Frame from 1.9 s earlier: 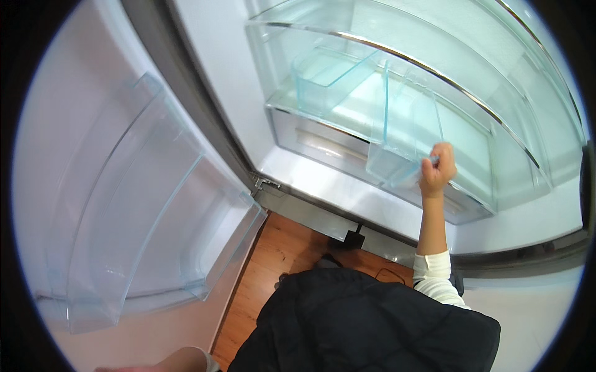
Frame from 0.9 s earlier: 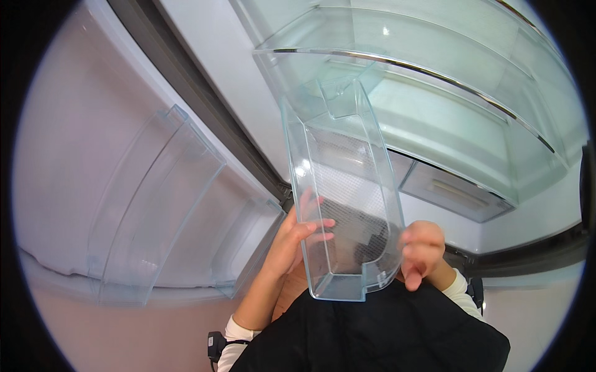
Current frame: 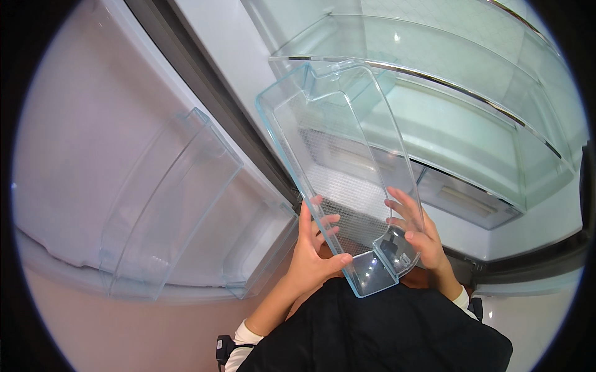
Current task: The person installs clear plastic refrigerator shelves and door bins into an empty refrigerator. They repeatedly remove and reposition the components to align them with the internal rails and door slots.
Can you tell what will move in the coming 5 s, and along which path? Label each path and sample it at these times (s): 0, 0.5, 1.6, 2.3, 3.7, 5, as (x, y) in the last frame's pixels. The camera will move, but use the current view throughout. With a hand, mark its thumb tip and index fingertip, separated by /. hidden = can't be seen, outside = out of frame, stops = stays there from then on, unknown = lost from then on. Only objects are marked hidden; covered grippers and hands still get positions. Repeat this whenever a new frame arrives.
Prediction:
clear blue-tinted plastic door bin: (343, 177) (337, 218) (335, 278) (335, 282) (108, 282) hidden
clear blue-tinted plastic door bin: (361, 93) (361, 93) (361, 93) (428, 121) hidden hidden
left hand: (352, 258)/(308, 194) (239, 270)/(229, 208) (260, 301)/(251, 278) (258, 300)/(246, 277) unknown
right hand: (407, 236)/(398, 190) (425, 228)/(389, 199) (357, 114)/(359, 85) (390, 123)/(409, 118) outside (134, 79)/(139, 61)

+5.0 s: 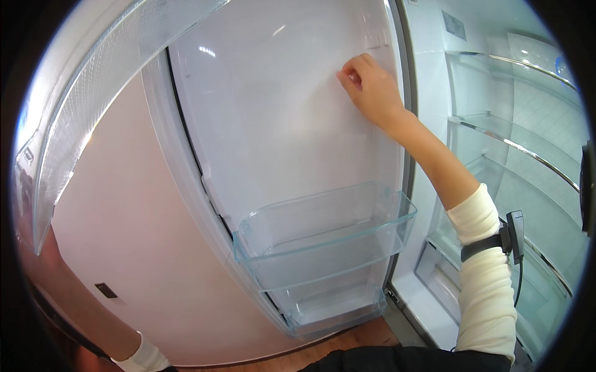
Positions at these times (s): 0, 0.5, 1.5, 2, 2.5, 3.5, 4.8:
clear blue-tinted plastic door bin: (98, 84) (227, 47) (131, 69) (107, 79) (266, 44) (277, 11) (288, 9)
right hand: (341, 77)/(347, 70) outside (360, 1)/outside (253, 143)/(235, 115) outside outside outside

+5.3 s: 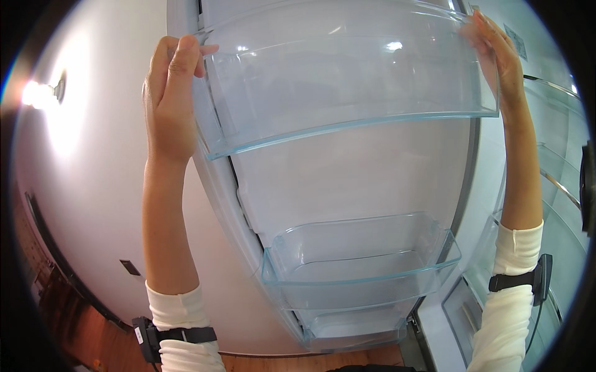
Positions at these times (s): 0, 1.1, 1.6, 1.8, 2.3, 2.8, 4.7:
clear blue-tinted plastic door bin: (345, 76) (338, 69) (341, 75) (342, 71) (338, 36) (339, 46) (326, 48)
left hand: (178, 43)/(195, 66) (168, 7)/(182, 35) (160, 39)/(183, 50) (152, 33)/(179, 35) (167, 17)/(193, 25) (170, 9)/(195, 17) (148, 17)/(175, 14)
right hand: (485, 39)/(473, 18) (482, 22)/(482, 39) (476, 9)/(467, 19) (486, 28)/(472, 29) outside outside outside

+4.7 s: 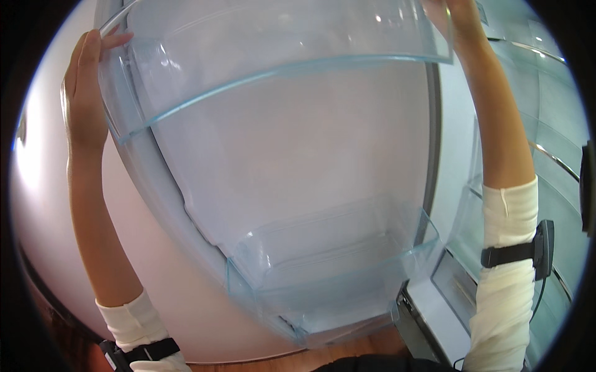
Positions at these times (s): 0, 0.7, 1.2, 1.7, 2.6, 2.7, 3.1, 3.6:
clear blue-tinted plastic door bin: (279, 42) (465, 254) (494, 348) hidden hidden hidden hidden hidden
clear blue-tinted plastic door bin: hidden (529, 276) (529, 276) (529, 276) (474, 337) (475, 343) (491, 346) hidden

